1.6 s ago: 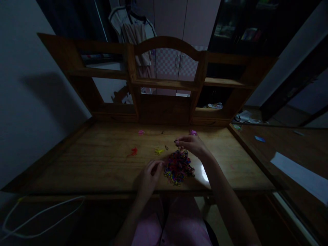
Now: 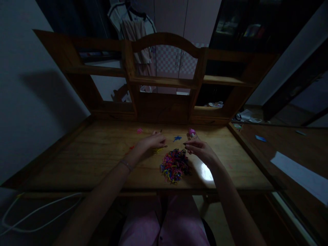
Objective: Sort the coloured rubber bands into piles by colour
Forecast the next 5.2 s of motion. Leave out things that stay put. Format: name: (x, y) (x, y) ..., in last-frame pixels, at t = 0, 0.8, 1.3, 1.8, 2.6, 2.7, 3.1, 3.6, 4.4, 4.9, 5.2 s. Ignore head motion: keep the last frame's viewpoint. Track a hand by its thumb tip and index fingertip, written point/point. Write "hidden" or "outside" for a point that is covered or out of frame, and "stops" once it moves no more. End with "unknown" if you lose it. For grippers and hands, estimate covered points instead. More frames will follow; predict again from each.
small bunch of black rubber bands: (185, 144) (161, 131) stops
black rubber band: (166, 146) (157, 128) hidden hidden hidden hidden hidden hidden hidden hidden hidden
left hand: (165, 141)/(162, 143) (154, 131)/(159, 128) (158, 132)/(162, 127) (163, 137)/(169, 134) (173, 154)/(176, 150) (173, 154)/(177, 151) (171, 159)/(176, 155) (162, 179)/(161, 177) (171, 186)/(174, 184) (175, 184)/(176, 180) (177, 186)/(178, 185)
right hand: (187, 147)/(186, 144) (165, 131)/(161, 128) (189, 140)/(185, 138) (198, 154)/(193, 152) (185, 152)/(175, 152) (185, 152)/(176, 152) (188, 153)/(176, 153) (196, 154)/(188, 152) (197, 156)/(189, 156) stops

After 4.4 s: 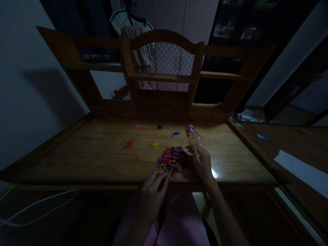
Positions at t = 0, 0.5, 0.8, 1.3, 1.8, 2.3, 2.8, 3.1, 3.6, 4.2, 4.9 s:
pink rubber band: hidden hidden hidden hidden hidden (173, 168) (155, 155) (136, 127) (140, 126) (140, 127) hidden
left hand: (168, 178)/(171, 177) (172, 176)/(173, 173) (174, 178)/(175, 178) (175, 176)/(174, 175) (174, 172)/(175, 171) (171, 171)/(174, 167) (154, 156)/(155, 153) (137, 131)/(137, 130) (144, 129)/(142, 130) (173, 177)/(174, 178) (174, 171)/(175, 171)

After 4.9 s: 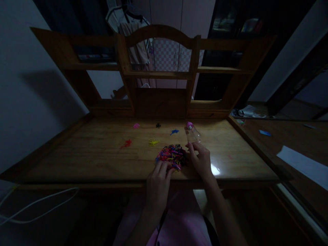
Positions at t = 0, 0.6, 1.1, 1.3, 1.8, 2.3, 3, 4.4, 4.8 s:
left hand: (172, 169)/(173, 168) (167, 168)/(169, 169) (168, 167)/(171, 164) (168, 167)/(171, 165) (166, 164)/(167, 164) (161, 165)/(160, 165) (164, 169)/(168, 167) (166, 167)/(168, 167) (165, 164)/(166, 164)

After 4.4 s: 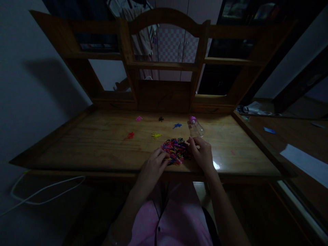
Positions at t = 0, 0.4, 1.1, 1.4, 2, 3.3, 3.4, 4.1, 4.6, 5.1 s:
blue rubber band: hidden hidden hidden hidden hidden hidden hidden hidden (159, 150) (177, 123)
left hand: (169, 160)/(171, 160) (168, 156)/(169, 156) (166, 150)/(165, 150) (166, 150)/(165, 150) (163, 147)/(165, 144) (152, 133)/(154, 130) (150, 136)/(151, 133) (161, 161)/(162, 162) (158, 153)/(158, 153) (178, 122)/(178, 121)

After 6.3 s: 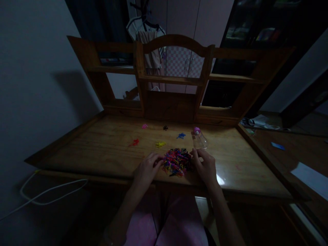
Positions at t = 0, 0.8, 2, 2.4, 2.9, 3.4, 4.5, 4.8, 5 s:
blue rubber band: hidden hidden hidden hidden hidden (163, 157) (182, 136) hidden hidden
left hand: (163, 161)/(165, 160) (160, 159)/(163, 156) (163, 162)/(167, 161) (161, 160)/(166, 160) (161, 159)/(164, 159) (161, 159)/(163, 159) (176, 136)/(180, 134) (161, 153)/(161, 153) (162, 157)/(162, 157)

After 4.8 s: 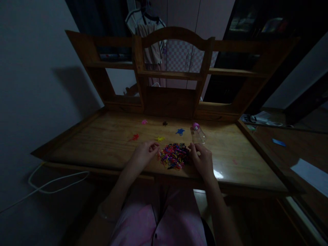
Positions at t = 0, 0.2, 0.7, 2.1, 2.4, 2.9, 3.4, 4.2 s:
left hand: (160, 147)/(160, 147) (161, 151)/(160, 151) (162, 152)/(162, 150) (169, 164)/(171, 166) (168, 164)/(170, 165) (171, 165)/(172, 166) (172, 163)/(173, 164) (174, 165)/(174, 165)

